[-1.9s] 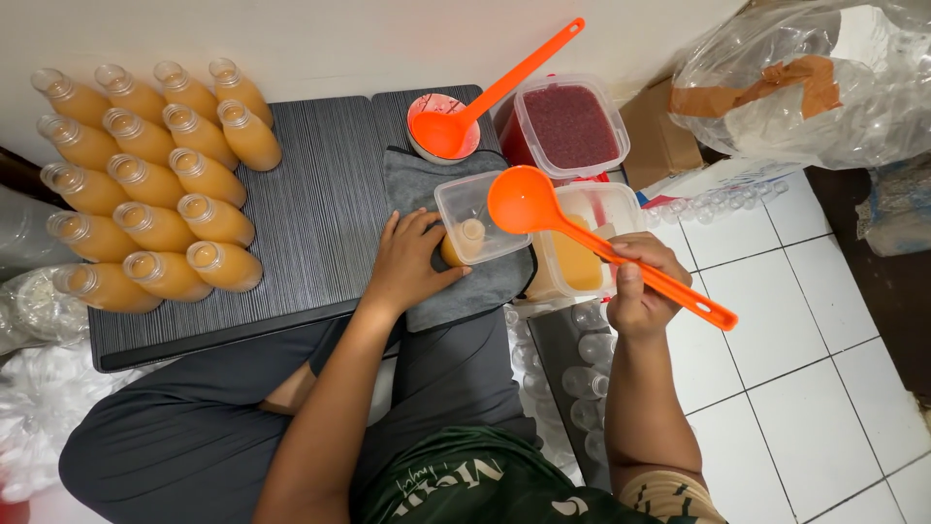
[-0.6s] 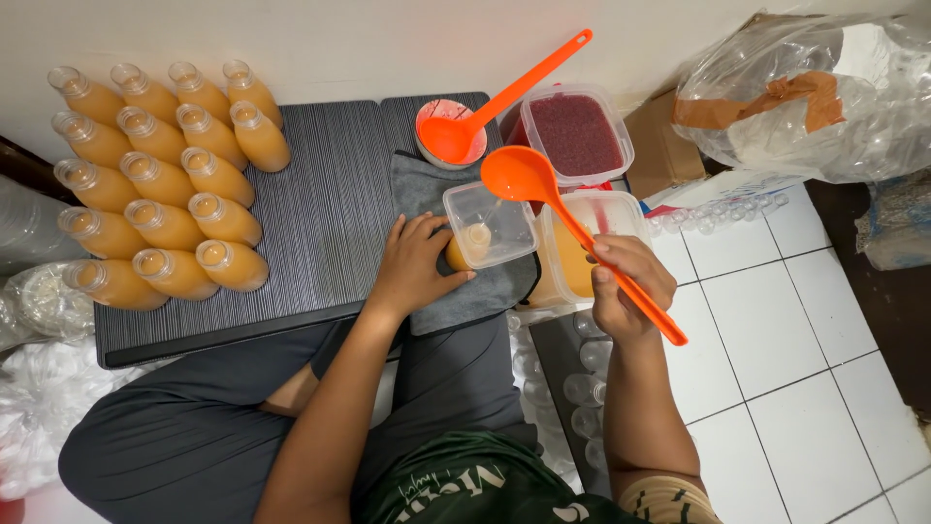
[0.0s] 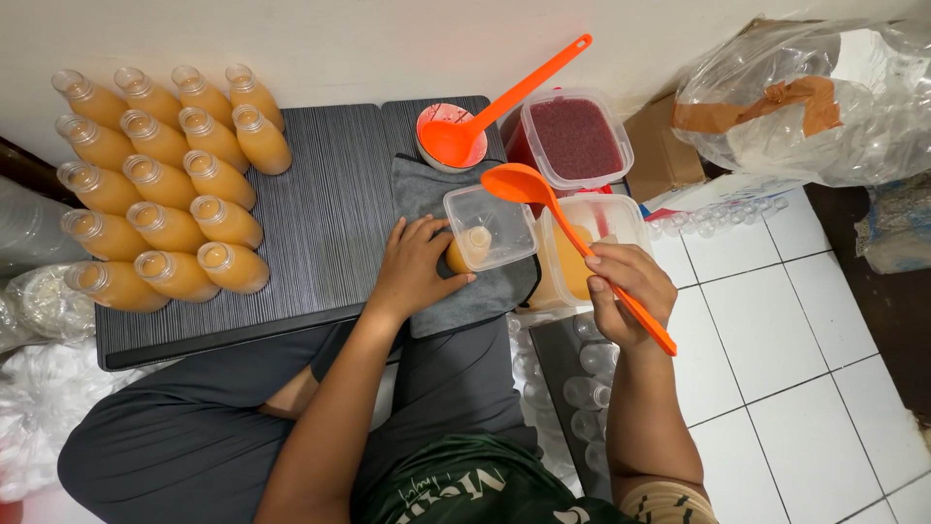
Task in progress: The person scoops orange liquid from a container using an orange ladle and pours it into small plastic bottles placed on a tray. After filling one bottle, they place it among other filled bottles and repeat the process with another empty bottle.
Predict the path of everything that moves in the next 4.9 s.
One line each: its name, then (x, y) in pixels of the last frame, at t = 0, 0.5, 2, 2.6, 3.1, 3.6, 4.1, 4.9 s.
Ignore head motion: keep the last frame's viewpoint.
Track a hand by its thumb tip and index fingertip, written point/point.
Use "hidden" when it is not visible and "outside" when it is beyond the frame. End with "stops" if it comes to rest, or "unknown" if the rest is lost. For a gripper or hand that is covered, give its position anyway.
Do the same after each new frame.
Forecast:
small orange ladle: (570, 233) (555, 249) (579, 242) (609, 240) (652, 242) (575, 252) (549, 233) (637, 244)
right hand: (592, 273)/(583, 262) (573, 280)/(566, 279) (580, 244)/(581, 244) (636, 236)/(627, 237) (702, 256)/(677, 249) (611, 277)/(604, 266) (580, 268)/(575, 256) (671, 234)/(657, 247)

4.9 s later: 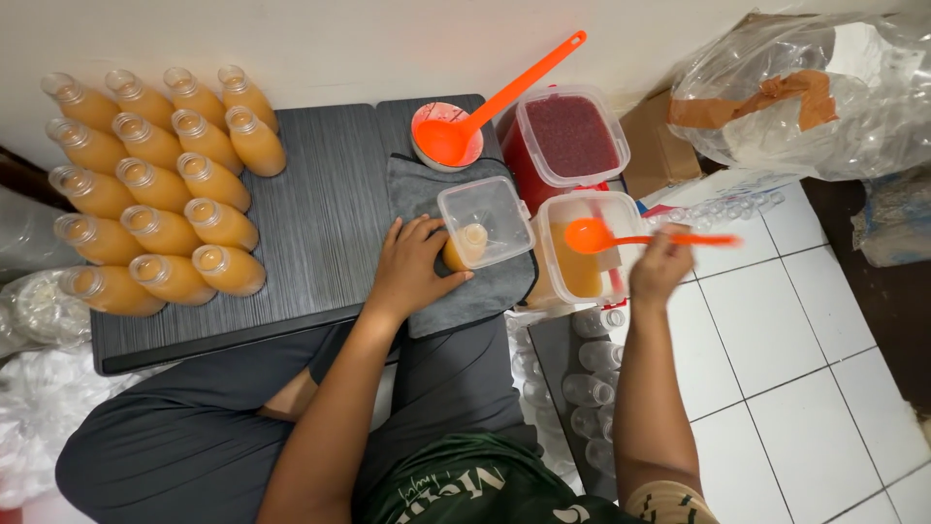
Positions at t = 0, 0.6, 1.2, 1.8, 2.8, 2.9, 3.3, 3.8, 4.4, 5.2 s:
small orange ladle: (634, 240) (583, 238) (596, 240) (633, 235) (596, 239) (594, 238) (595, 236) (647, 231) (583, 237) (609, 242)
right hand: (668, 230)/(654, 243) (585, 235)/(591, 236) (606, 229)/(607, 239) (663, 240)/(656, 247) (631, 270)/(629, 264) (630, 271)/(628, 265) (626, 278)/(625, 272) (693, 237)/(679, 240) (585, 234)/(589, 237) (632, 232)/(625, 240)

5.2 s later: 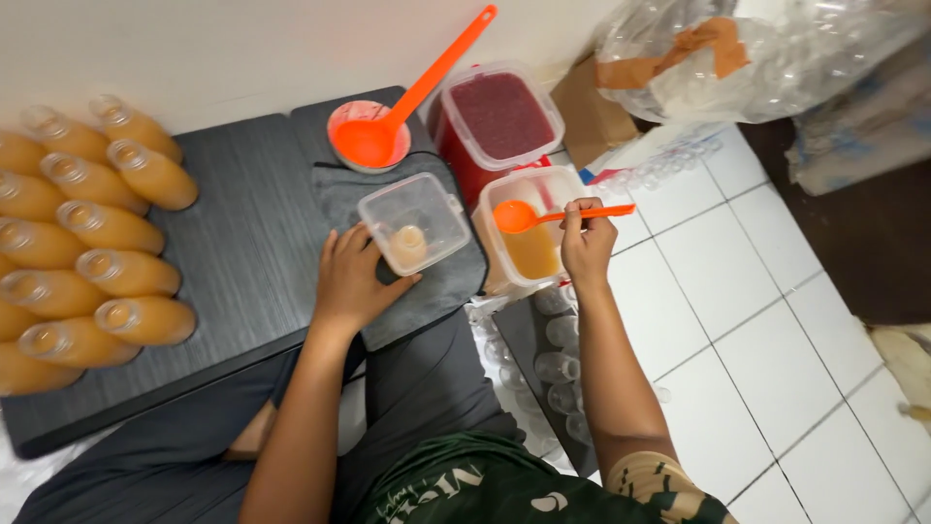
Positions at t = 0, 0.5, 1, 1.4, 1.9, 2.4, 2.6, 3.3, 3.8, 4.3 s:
small orange ladle: (553, 217) (572, 205) (500, 228) (478, 231) (473, 230) (515, 205) (529, 177) (568, 182) (530, 210) (527, 214)
right hand: (574, 204)/(569, 213) (609, 204)/(601, 209) (534, 238)/(533, 234) (513, 253)/(512, 246) (503, 265)/(502, 258) (559, 243)/(559, 230) (575, 198)/(570, 186) (599, 173)/(589, 180) (537, 209)/(540, 209) (535, 211)/(536, 209)

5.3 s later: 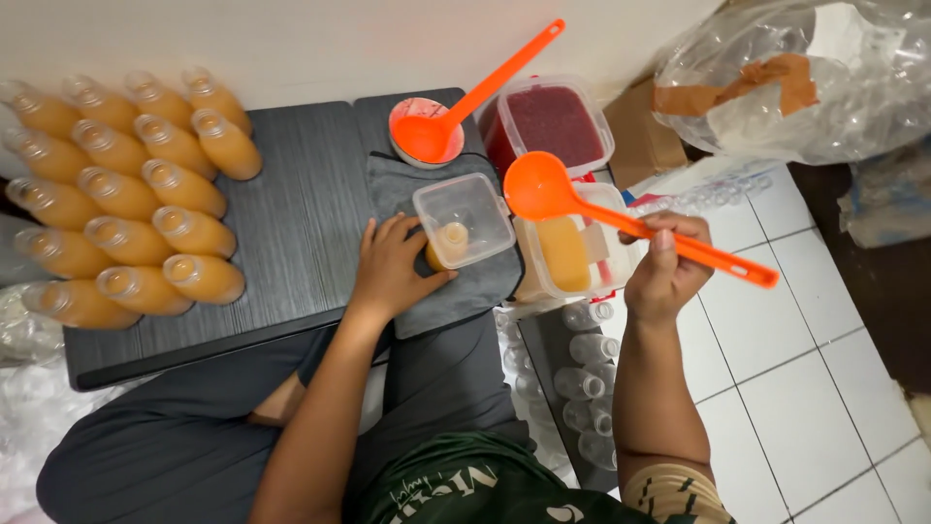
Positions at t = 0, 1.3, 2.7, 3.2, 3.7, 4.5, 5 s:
small orange ladle: (614, 220) (585, 233) (634, 212) (560, 230) (555, 202) (471, 148) (471, 148)
right hand: (668, 232)/(655, 225) (603, 223)/(601, 227) (683, 217)/(667, 215) (602, 263)/(594, 254) (610, 233)/(602, 214) (485, 165)/(485, 154) (494, 191)/(495, 208)

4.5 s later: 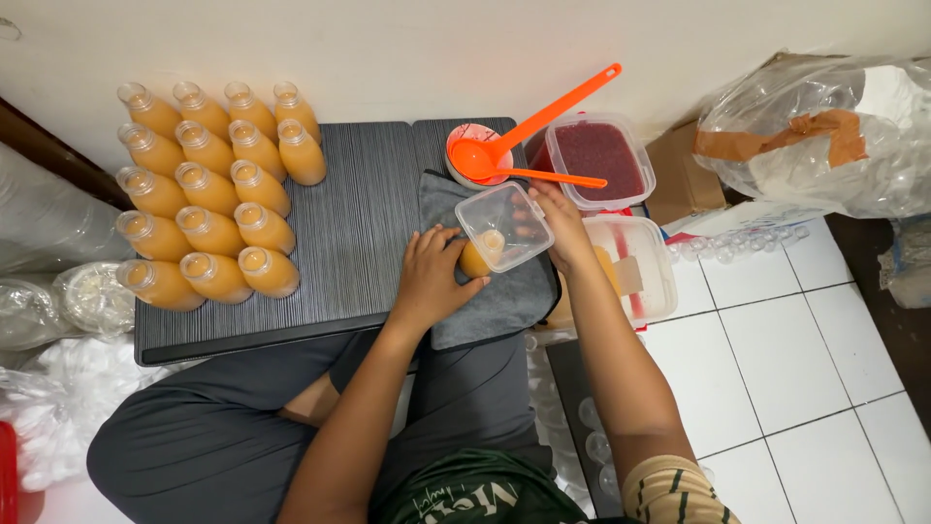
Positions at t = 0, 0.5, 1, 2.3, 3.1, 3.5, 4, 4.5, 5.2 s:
clear square plastic funnel: (505, 226) (504, 225) (513, 142) (489, 159) stops
small plastic bottle of orange juice: (479, 255) (480, 252) (481, 252) (422, 244) (301, 192) stops
left hand: (483, 285)/(468, 246) (483, 284)/(467, 248) (484, 281)/(467, 245) (359, 242)/(323, 184) (319, 230)/(259, 171) (319, 227)/(257, 170) outside/(45, 187) (45, 224)/(132, 189) (57, 173)/(133, 153)
right hand: (530, 191)/(529, 181) (541, 216)/(539, 232) (532, 174)/(528, 180) (414, 270)/(437, 224) (301, 224)/(319, 173) (304, 219)/(329, 174) (308, 211)/(330, 176) (313, 206)/(333, 172) (346, 175)/(337, 151)

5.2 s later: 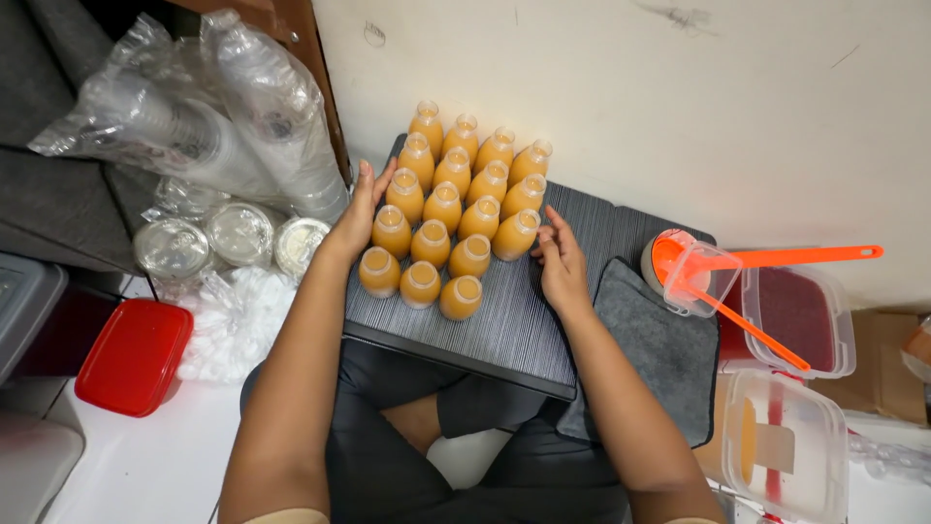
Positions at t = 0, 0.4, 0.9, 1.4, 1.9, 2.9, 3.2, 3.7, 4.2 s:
left hand: (368, 161)/(406, 156) (369, 141)/(407, 139) (363, 117)/(408, 126) (368, 109)/(411, 120) (372, 123)/(406, 128) (363, 179)/(398, 166) (356, 209)/(383, 183) (407, 305)/(372, 201) (401, 303)/(372, 203)
right hand: (550, 236)/(549, 209) (549, 236)/(549, 210) (550, 237)/(549, 212) (550, 239)/(548, 215) (551, 240)/(547, 222) (554, 238)/(549, 226) (553, 236)/(549, 224) (552, 235)/(548, 223) (545, 283)/(541, 287)

